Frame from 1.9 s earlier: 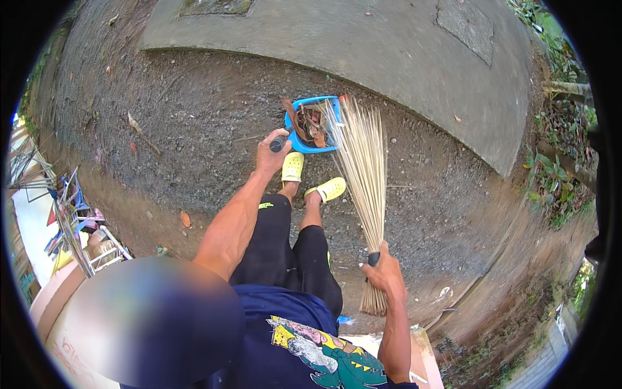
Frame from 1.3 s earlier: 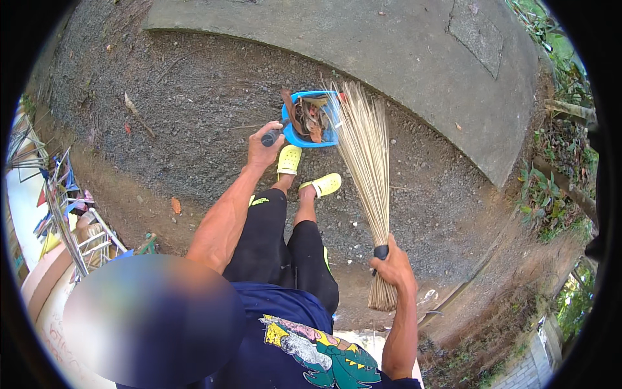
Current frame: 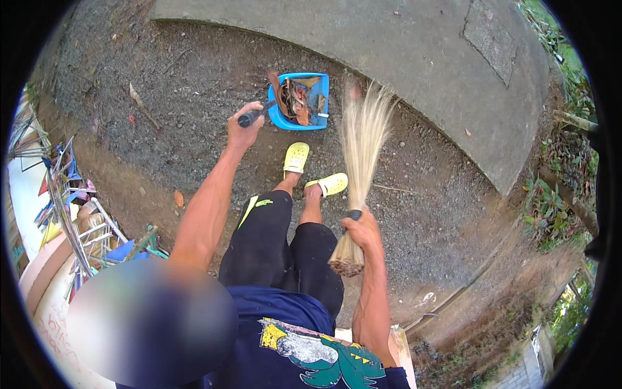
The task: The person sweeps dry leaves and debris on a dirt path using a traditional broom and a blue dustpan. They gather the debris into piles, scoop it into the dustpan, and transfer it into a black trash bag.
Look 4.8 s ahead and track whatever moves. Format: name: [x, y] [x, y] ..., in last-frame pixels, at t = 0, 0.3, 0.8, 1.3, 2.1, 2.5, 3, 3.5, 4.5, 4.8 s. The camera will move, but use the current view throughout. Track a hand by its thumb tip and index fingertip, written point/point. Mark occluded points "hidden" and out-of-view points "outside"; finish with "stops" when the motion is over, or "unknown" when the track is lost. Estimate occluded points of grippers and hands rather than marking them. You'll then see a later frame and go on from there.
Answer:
straw stick broom: [359, 175] [364, 186] [338, 170] [345, 159] [339, 184] [371, 191] [398, 179] [299, 78] [123, 14] [95, 15]
blue dustpan with black handle: [296, 103] [293, 101] [290, 97] [288, 96] [283, 94] [281, 95] [209, 111] [130, 172] [63, 121] [48, 102]
pile of dry leaves and debris: [294, 101] [292, 99] [287, 96] [288, 95] [282, 92] [282, 94] [207, 112] [125, 175] [60, 121] [46, 102]
left hand: [262, 119]/[261, 109] [264, 113]/[262, 103] [263, 103]/[259, 97] [262, 105]/[258, 97] [259, 105]/[255, 98] [250, 102]/[246, 97] [133, 158]/[132, 160] [121, 255]/[128, 252] [52, 187]/[56, 187] [38, 157]/[40, 158]
right hand: [349, 224]/[361, 213] [357, 262]/[375, 241] [336, 246]/[356, 226] [345, 230]/[363, 213] [351, 274]/[371, 239] [377, 304]/[399, 277] [398, 263]/[407, 258] [371, 158]/[383, 150] [135, 20]/[146, 11] [102, 10]/[110, 3]

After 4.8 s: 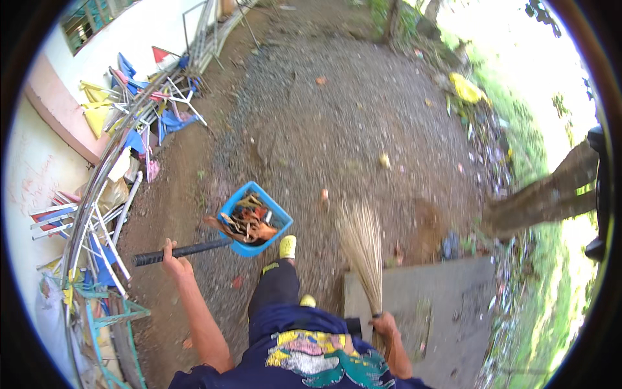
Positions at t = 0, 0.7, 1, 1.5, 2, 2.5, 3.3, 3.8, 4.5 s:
straw stick broom: [367, 265] [373, 144] [371, 103] [366, 53] [367, 43] [356, 21] [344, 8] [340, 4] outside
blue dustpan with black handle: [250, 221] [287, 80] [294, 52] [306, 25] [315, 13] [318, 3] outside outside outside
pile of dry leaves and debris: [250, 220] [287, 80] [293, 52] [306, 25] [314, 12] [318, 3] outside outside outside
left hand: [166, 242]/[166, 245] [233, 73]/[231, 75] [251, 44]/[249, 46] [275, 17]/[273, 19] [291, 3]/[289, 5] outside outside outside outside
right hand: [369, 322]/[375, 322] [378, 175]/[382, 181] [383, 120]/[388, 123] [376, 62]/[379, 65] [374, 48]/[378, 51] [365, 24]/[367, 25] [351, 9]/[353, 11] [345, 3]/[348, 5] outside

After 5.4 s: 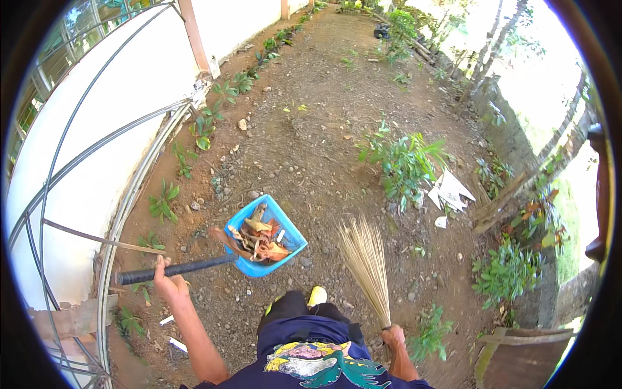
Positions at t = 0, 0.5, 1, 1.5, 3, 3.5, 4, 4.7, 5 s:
straw stick broom: [370, 275] [364, 148] [371, 95] [357, 58] [366, 27] [371, 25] [380, 26] [391, 20] [390, 22]
blue dustpan with black handle: [261, 237] [292, 109] [312, 62] [318, 35] [340, 9] [351, 5] [364, 3] [382, 5] [384, 11]
pile of dry leaves and debris: [259, 238] [290, 113] [310, 67] [316, 38] [339, 10] [350, 6] [364, 1] [382, 2] [385, 7]
left hand: [158, 258]/[158, 263] [225, 107]/[222, 110] [267, 51]/[266, 52] [287, 26]/[287, 26] [323, 1]/[323, 1] outside outside [384, 3]/[383, 3] [391, 10]/[390, 9]
right hand: [381, 332]/[388, 332] [390, 194]/[396, 195] [381, 114]/[385, 118] [371, 69]/[374, 72] [364, 28]/[365, 30] [371, 26]/[373, 27] [373, 24]/[373, 25] [384, 18]/[384, 19] [378, 17]/[378, 17]

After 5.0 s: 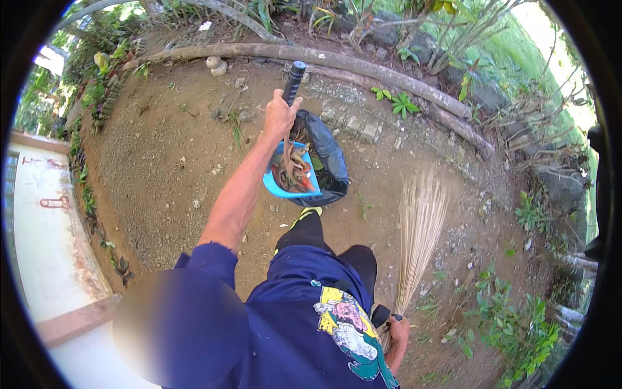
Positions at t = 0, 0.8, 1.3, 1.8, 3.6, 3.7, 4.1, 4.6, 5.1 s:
straw stick broom: [416, 248] [399, 267] [390, 270] [381, 286] [371, 201] [374, 195] [405, 244] [367, 358] [339, 378]
blue dustpan with black handle: [291, 170] [267, 165] [300, 149] [272, 150] [194, 236] [194, 235] [211, 244] [305, 282] [394, 332]
left hand: [303, 99]/[287, 98] [321, 84]/[310, 79] [332, 73]/[320, 71] [328, 67]/[315, 63] [236, 158]/[230, 156] [233, 160]/[227, 158] [249, 203]/[243, 206] [358, 266]/[353, 264] [416, 333]/[419, 326]
right hand: [390, 319]/[391, 321] [364, 331]/[365, 333] [364, 334]/[368, 341] [348, 342]/[350, 348] [382, 278]/[391, 277] [383, 278]/[392, 277] [370, 333]/[378, 331] [313, 367]/[310, 366] [308, 373]/[300, 373]

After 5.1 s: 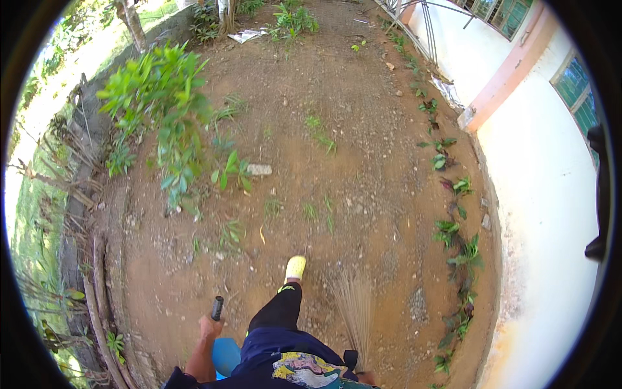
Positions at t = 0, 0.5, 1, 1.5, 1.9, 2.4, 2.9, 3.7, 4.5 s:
straw stick broom: [357, 323] [395, 222] [391, 119] [385, 81] [371, 58] [350, 30] [349, 23] [342, 10] [339, 3]
blue dustpan with black handle: [225, 357] [267, 218] [315, 126] [329, 65] [328, 44] [323, 30] [318, 10] [308, 2] outside
left hand: [223, 319]/[217, 317] [267, 178]/[260, 181] [314, 108]/[307, 110] [324, 58]/[320, 60] [321, 39]/[318, 41] [316, 28]/[314, 29] [313, 9]/[311, 10] [310, 2]/[307, 2] outside
right hand: [350, 375]/[357, 376] [376, 253]/[382, 259] [403, 147]/[407, 151] [398, 94]/[404, 98] [383, 67]/[387, 70] [365, 36]/[368, 38] [354, 25]/[357, 27] [347, 10]/[350, 11] [343, 3]/[345, 4]

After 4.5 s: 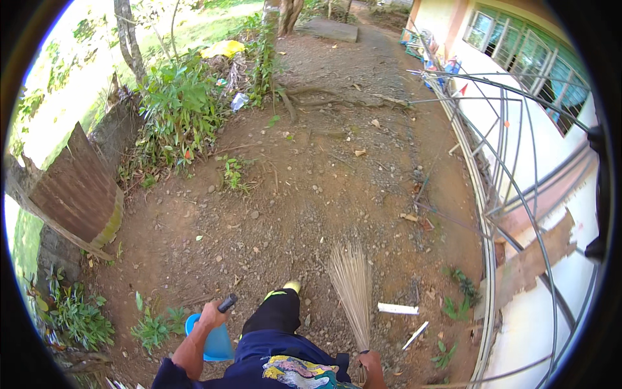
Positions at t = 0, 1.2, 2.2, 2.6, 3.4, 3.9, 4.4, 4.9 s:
straw stick broom: [355, 300] [389, 127] [399, 88] [397, 71] [408, 59] [404, 53] [402, 45] [397, 40]
blue dustpan with black handle: [213, 340] [327, 126] [361, 64] [365, 59] [379, 43] [384, 43] [386, 39] [391, 39]
left hand: [228, 312]/[223, 309] [327, 116]/[323, 118] [358, 61]/[356, 62] [363, 58]/[362, 59] [377, 41]/[376, 42] [381, 41]/[380, 42] [383, 38]/[383, 38] [389, 38]/[389, 38]
right hand: [357, 360]/[365, 361] [400, 148]/[404, 151] [403, 92]/[406, 95] [408, 73]/[410, 76] [409, 59]/[411, 60] [410, 55]/[412, 56] [408, 47]/[409, 48] [401, 42]/[402, 43]

